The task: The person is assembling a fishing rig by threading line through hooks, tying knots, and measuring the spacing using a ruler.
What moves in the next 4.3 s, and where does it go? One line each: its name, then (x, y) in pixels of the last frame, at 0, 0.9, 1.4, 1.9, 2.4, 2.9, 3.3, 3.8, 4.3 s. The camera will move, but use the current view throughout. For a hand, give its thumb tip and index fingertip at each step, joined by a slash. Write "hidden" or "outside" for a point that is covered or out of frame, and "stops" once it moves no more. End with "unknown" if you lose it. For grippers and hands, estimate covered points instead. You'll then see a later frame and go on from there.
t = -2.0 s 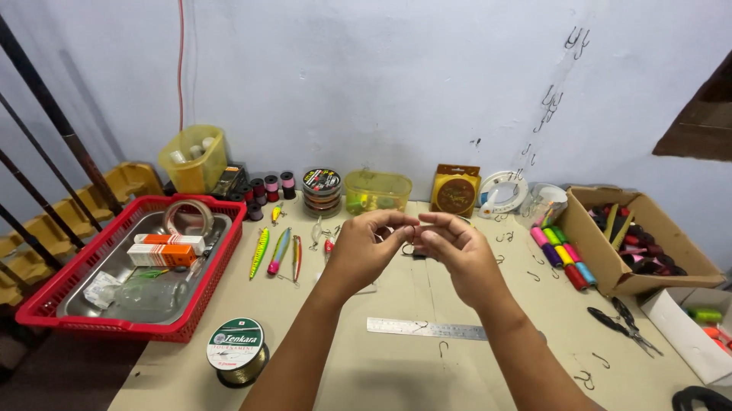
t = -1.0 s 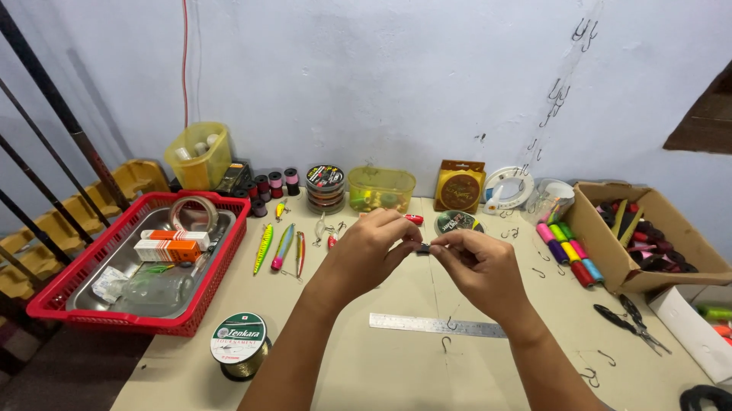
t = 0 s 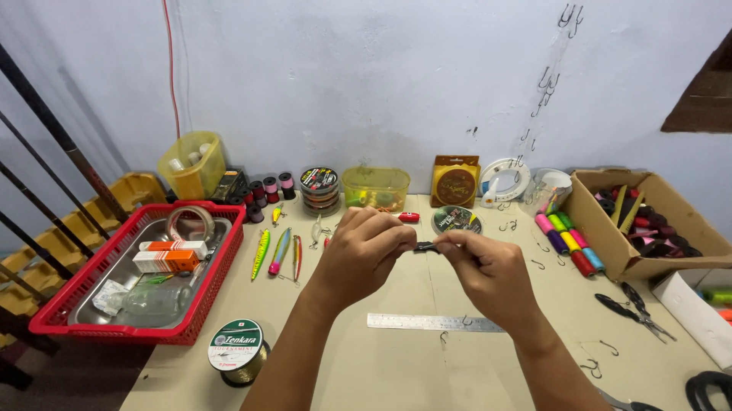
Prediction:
right hand: (444, 246)/(435, 244) (452, 240)/(447, 241) (453, 248)/(441, 252) (456, 248)/(444, 252) (450, 251)/(441, 251) (431, 267)/(428, 250) (437, 256)/(432, 254) (440, 253)/(438, 256) (447, 281)/(432, 255)

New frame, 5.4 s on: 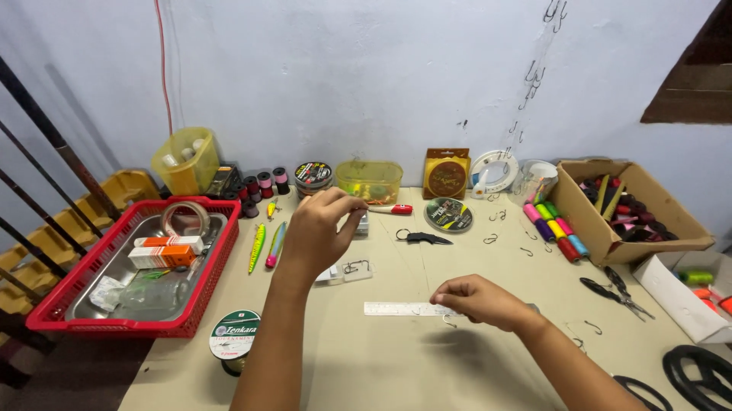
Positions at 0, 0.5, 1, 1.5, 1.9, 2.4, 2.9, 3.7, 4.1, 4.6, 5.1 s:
clear fishing line rig with hooks: (403, 263) (467, 253) (485, 278) (482, 276) (505, 301) (488, 268) (454, 264) (457, 306) (424, 311) (426, 296) (427, 311)
left hand: (359, 213)/(365, 208) (379, 243)/(384, 238) (411, 272)/(414, 269) (415, 272)/(423, 265) (456, 343)/(442, 337) (400, 267)/(405, 279) (350, 257)/(355, 263) (393, 297)/(394, 294) (382, 299)/(383, 297) (370, 290)/(374, 284) (368, 298)/(371, 296)
right hand: (438, 298)/(432, 306) (550, 266)/(540, 266) (555, 282)/(547, 283) (543, 279)/(537, 278) (546, 271)/(540, 273) (579, 261)/(570, 258) (567, 269)/(561, 270) (536, 281)/(528, 258) (458, 337)/(461, 325) (479, 308)/(474, 303) (485, 329)/(478, 330)

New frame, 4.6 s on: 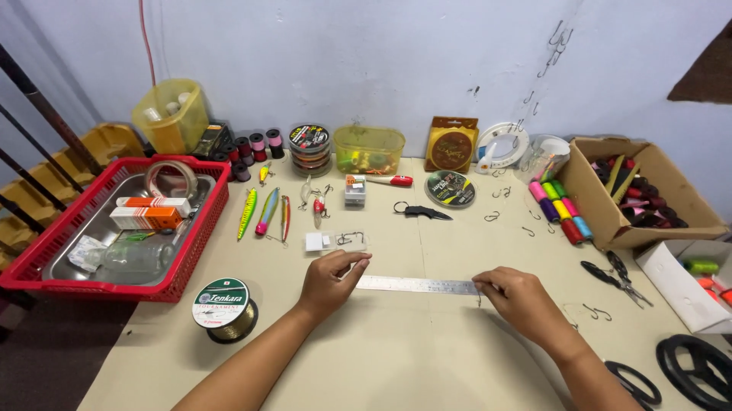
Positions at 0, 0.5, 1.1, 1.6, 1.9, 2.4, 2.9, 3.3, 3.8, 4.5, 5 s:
clear fishing line rig with hooks: (423, 272) (424, 287) (419, 280) (417, 279) (417, 278) (422, 271) (422, 281) (420, 280) (418, 266) (460, 302) (521, 311)
left hand: (365, 263)/(369, 257) (363, 271)/(366, 269) (360, 272)/(364, 267) (358, 274)/(360, 272) (358, 272)/(360, 269) (359, 271)/(361, 268) (359, 280)/(361, 277) (355, 277)/(359, 273) (335, 252)/(338, 247) (413, 306)/(416, 298) (486, 311)/(487, 309)
right hand: (478, 287)/(473, 281) (483, 309)/(475, 309) (476, 290)/(470, 289) (474, 283)/(472, 282) (476, 283)/(472, 283) (482, 273)/(476, 272) (485, 288)/(479, 286) (482, 284)/(478, 284) (496, 280)/(489, 282) (525, 308)/(520, 300) (608, 364)/(599, 358)

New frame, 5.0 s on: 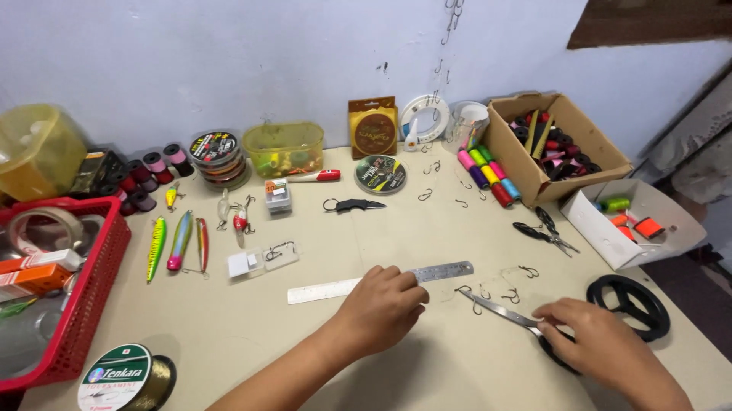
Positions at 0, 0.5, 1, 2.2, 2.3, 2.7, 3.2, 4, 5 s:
clear fishing line rig with hooks: (452, 298) (473, 299) (470, 301) (417, 316) (416, 316) (380, 305) (382, 290) (378, 300) (387, 284)
large black-handled scissors: (534, 326) (556, 338) (666, 387) (552, 262) stops
left hand: (419, 305)/(420, 303) (511, 348)/(510, 306) (508, 350)/(508, 307) (344, 325)/(342, 324) (342, 320)/(340, 320) (369, 321)/(359, 309) (358, 299)/(370, 284) (362, 293)/(372, 298) (343, 287)/(347, 285)
right hand: (543, 327)/(535, 321) (573, 362)/(554, 335) outside/(666, 371) (565, 277)/(557, 274) (554, 255)/(544, 249) (397, 336)/(391, 311) (405, 282)/(402, 284) (385, 304)/(386, 311) (431, 291)/(420, 285)

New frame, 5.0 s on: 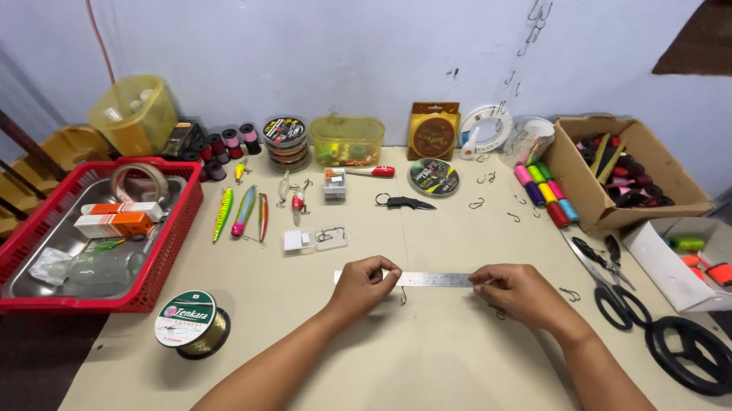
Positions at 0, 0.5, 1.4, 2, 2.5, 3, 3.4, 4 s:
clear fishing line rig with hooks: (436, 280) (444, 274) (435, 284) (442, 289) (452, 296) (491, 304) stops
left hand: (393, 276)/(397, 274) (393, 274)/(395, 275) (393, 276)/(395, 275) (392, 274)/(396, 274) (400, 281)/(401, 279) (467, 302)/(475, 309) (471, 299)/(470, 305) (453, 292)/(467, 302)
right hand: (481, 293)/(469, 286) (494, 276)/(488, 273) (473, 300)/(469, 299) (492, 306)/(488, 304) (503, 316)/(498, 311) (502, 307)/(500, 309) (506, 305)/(505, 310) (509, 305)/(510, 311)

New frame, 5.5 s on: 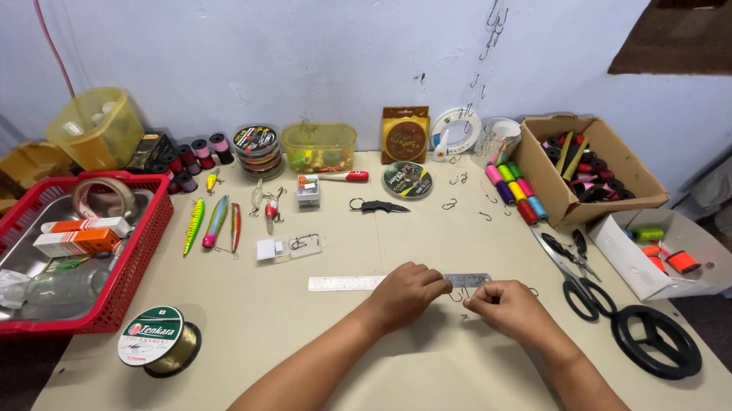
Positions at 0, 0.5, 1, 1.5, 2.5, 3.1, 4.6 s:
clear fishing line rig with hooks: (459, 295) (464, 296) (469, 290) (487, 323) (384, 292) (376, 279) (363, 282)
left hand: (432, 285)/(445, 290) (433, 286)/(443, 290) (429, 288)/(442, 295) (443, 308)/(435, 312) (326, 277)/(329, 273) (356, 273)/(360, 278) (302, 292)/(308, 287)
right hand: (464, 302)/(487, 315) (474, 297)/(482, 308) (490, 279)/(489, 287) (541, 349)/(527, 341) (436, 267)/(430, 264) (391, 277)/(391, 284) (418, 280)/(414, 279)

